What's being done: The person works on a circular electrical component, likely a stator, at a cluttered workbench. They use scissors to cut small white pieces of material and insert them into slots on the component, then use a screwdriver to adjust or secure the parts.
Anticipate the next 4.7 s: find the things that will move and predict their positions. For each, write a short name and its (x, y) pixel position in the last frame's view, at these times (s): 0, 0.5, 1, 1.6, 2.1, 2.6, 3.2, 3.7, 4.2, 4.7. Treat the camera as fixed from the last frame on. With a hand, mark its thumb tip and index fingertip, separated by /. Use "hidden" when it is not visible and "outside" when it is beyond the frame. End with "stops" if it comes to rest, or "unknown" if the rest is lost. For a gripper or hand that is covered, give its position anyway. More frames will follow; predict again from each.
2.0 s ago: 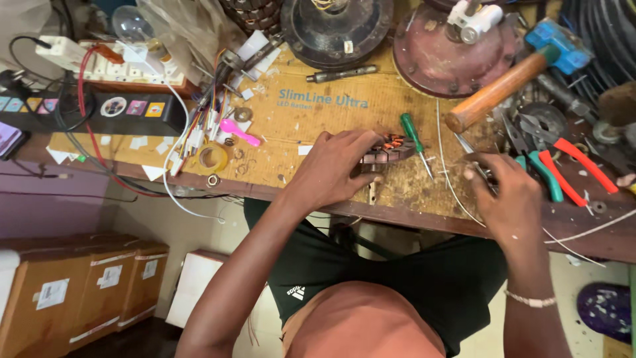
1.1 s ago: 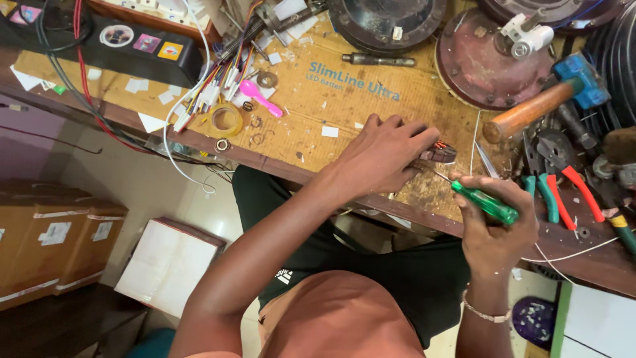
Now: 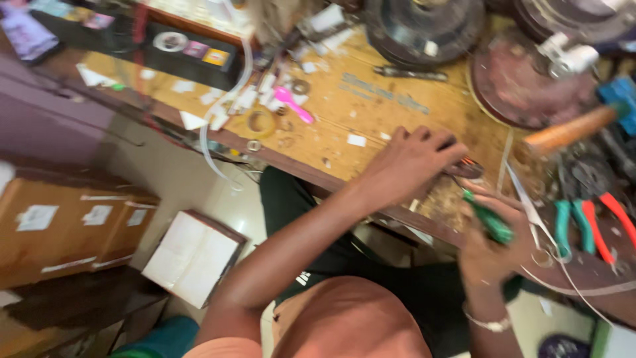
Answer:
round stator with copper windings and shaft: (455, 167) (426, 161) (424, 156) stops
green-handled screwdriver: (478, 207) (462, 171) stops
steel scissors: (529, 209) (529, 209) (529, 209) (560, 208) (555, 271) (552, 319) (536, 260) (548, 257) (543, 252) (433, 259)
small white insulation paper piece: (309, 68) (309, 68) (304, 75) (329, 145) (337, 197) (325, 207) (431, 253) (438, 249) (443, 243) (429, 220)
left hand: (434, 176)/(458, 153) (425, 178)/(433, 140) (298, 94)/(296, 77) (321, 171)/(323, 143) (330, 208)/(333, 200) (320, 204)/(317, 191) (428, 246)/(422, 221) (435, 244)/(438, 214) (437, 243)/(442, 235) (427, 214)/(427, 212)
right hand: (472, 200)/(489, 199) (488, 185)/(501, 172) (545, 217)/(544, 213) (554, 251)/(562, 243) unknown

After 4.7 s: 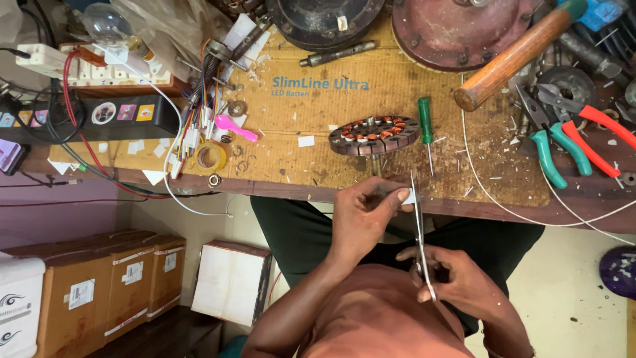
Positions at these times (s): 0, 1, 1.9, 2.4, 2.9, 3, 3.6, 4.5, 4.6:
steel scissors: (420, 237) (417, 235) (434, 227) (426, 235) (424, 233) (425, 236) (486, 214) (499, 149) (499, 149)
small white insulation paper piece: (408, 197) (401, 192) (415, 198) (412, 201) (410, 200) (411, 201) (390, 187) (404, 203) (401, 208)
left hand: (403, 193)/(405, 188) (399, 184)/(399, 186) (410, 197)/(413, 189) (409, 199)/(404, 197) (409, 195)/(406, 194) (409, 194)/(407, 194) (385, 190)/(386, 184) (395, 208)/(394, 204) (397, 208)/(397, 204)
right hand: (414, 299)/(402, 261) (409, 285)/(404, 268) (422, 287)/(413, 253) (420, 295)/(405, 259) (414, 294)/(405, 265) (413, 295)/(406, 267) (473, 259)/(478, 225) (413, 210)/(416, 193) (414, 211)/(418, 198)

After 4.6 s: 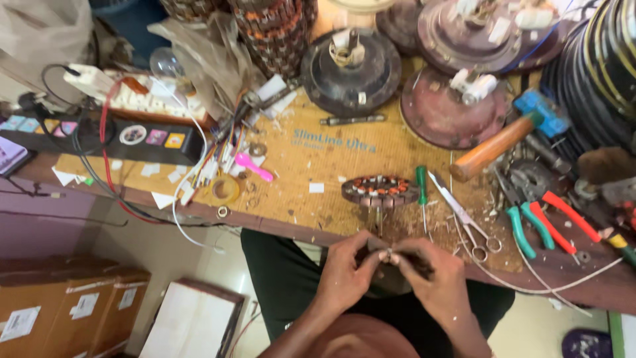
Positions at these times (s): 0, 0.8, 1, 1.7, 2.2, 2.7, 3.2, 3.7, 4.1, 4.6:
small white insulation paper piece: (387, 256) (370, 249) (369, 244) (389, 232) (374, 249) (399, 259) (428, 270) (462, 283) (432, 280) (402, 277)
left hand: (383, 254)/(383, 252) (366, 245)/(367, 249) (365, 242)/(365, 243) (387, 239)/(385, 233) (362, 257)/(359, 249) (368, 252)/(368, 247) (454, 283)/(449, 279) (459, 289)/(456, 286) (424, 284)/(424, 279) (404, 293)/(399, 272)
right hand: (397, 260)/(401, 248) (378, 253)/(379, 242) (374, 248)/(374, 238) (394, 238)/(393, 231) (381, 249)/(382, 236) (386, 245)/(387, 236) (460, 292)/(466, 281) (466, 287)/(467, 276) (425, 272)/(425, 264) (407, 277)/(408, 270)

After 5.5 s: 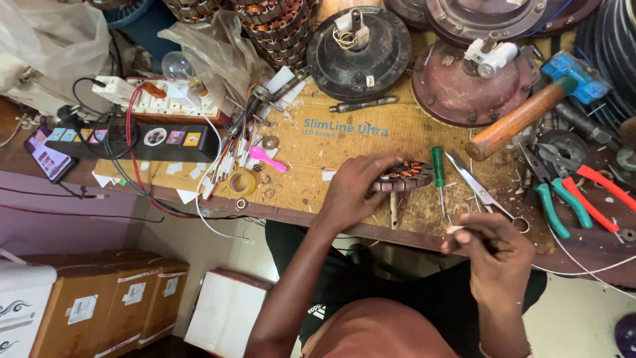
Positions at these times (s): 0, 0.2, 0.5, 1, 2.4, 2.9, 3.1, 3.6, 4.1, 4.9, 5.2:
small white insulation paper piece: (454, 230) (452, 219) (413, 204) (409, 199) (406, 192) (412, 190) (411, 188) (414, 186) (414, 187) (408, 185) (407, 186)
left hand: (391, 191)/(399, 164) (395, 183)/(398, 159) (395, 195)/(397, 165) (399, 189)/(412, 162) (398, 198)/(408, 170) (399, 198)/(406, 176) (398, 197)/(406, 177) (401, 197)/(400, 183) (401, 198)/(402, 181) (401, 198)/(405, 177) (400, 197)/(406, 177)
right hand: (459, 231)/(464, 220) (453, 215)/(459, 213) (421, 204)/(424, 198) (422, 199)/(423, 194) (420, 199)/(422, 189) (433, 198)/(422, 187) (434, 203)/(419, 186) (436, 200)/(420, 184) (435, 200)/(420, 183) (418, 201)/(412, 186) (420, 201)/(410, 184)

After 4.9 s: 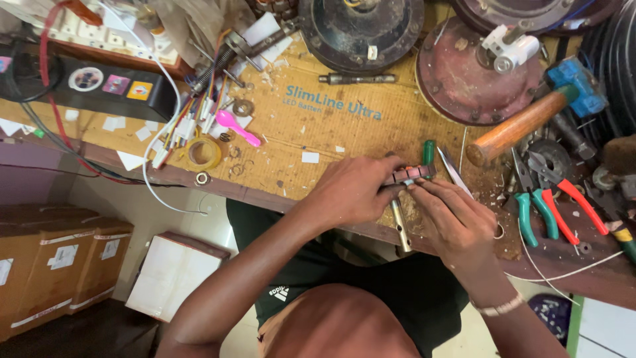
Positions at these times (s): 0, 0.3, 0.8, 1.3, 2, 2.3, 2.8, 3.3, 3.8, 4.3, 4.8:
round stator with copper windings and shaft: (402, 176) (404, 174) (400, 175) (399, 188) (398, 176) (399, 179) (400, 177) (400, 175) stops
left hand: (396, 193)/(403, 169) (395, 191)/(403, 168) (391, 193)/(398, 170) (387, 202)/(406, 177) (392, 195)/(395, 159) (391, 194)/(389, 164) (394, 191)/(387, 165) (388, 196)/(386, 169) stops
right hand: (417, 200)/(416, 184) (420, 200)/(414, 182) (410, 192)/(405, 182) (410, 202)/(428, 180) (405, 193)/(421, 159) (404, 192)/(418, 163) (411, 192)/(418, 167) (411, 199)/(424, 162) (410, 193)/(414, 172) stops

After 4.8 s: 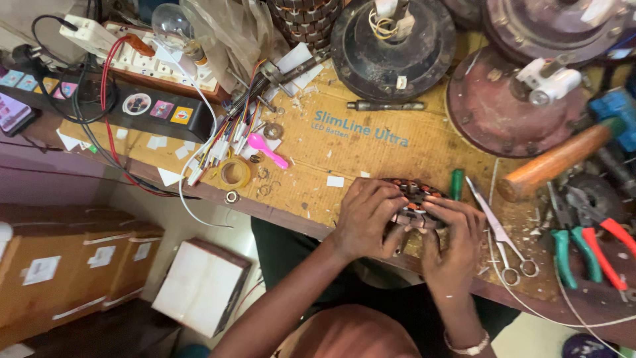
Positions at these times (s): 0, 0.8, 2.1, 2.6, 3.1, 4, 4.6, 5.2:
round stator with copper windings and shaft: (414, 204) (426, 202) (435, 214) (436, 215) (435, 212) (436, 214) (427, 204) (423, 204)
green-handled screwdriver: (456, 185) (453, 182) (488, 257) (477, 253) (478, 253) (461, 259) (523, 244) (480, 243)
left hand: (406, 227)/(403, 201) (417, 224)/(418, 198) (425, 229)/(447, 199) (425, 233)/(448, 202) (420, 223)/(449, 198) (422, 233)/(451, 201) (424, 228)/(412, 201) (426, 226)/(420, 200)
right hand: (426, 225)/(430, 207) (459, 209)/(465, 159) (471, 247)/(518, 266) (461, 243)/(512, 262) (459, 241)/(484, 248) (444, 248)/(462, 254) (511, 240)/(553, 244) (464, 237)/(503, 235)

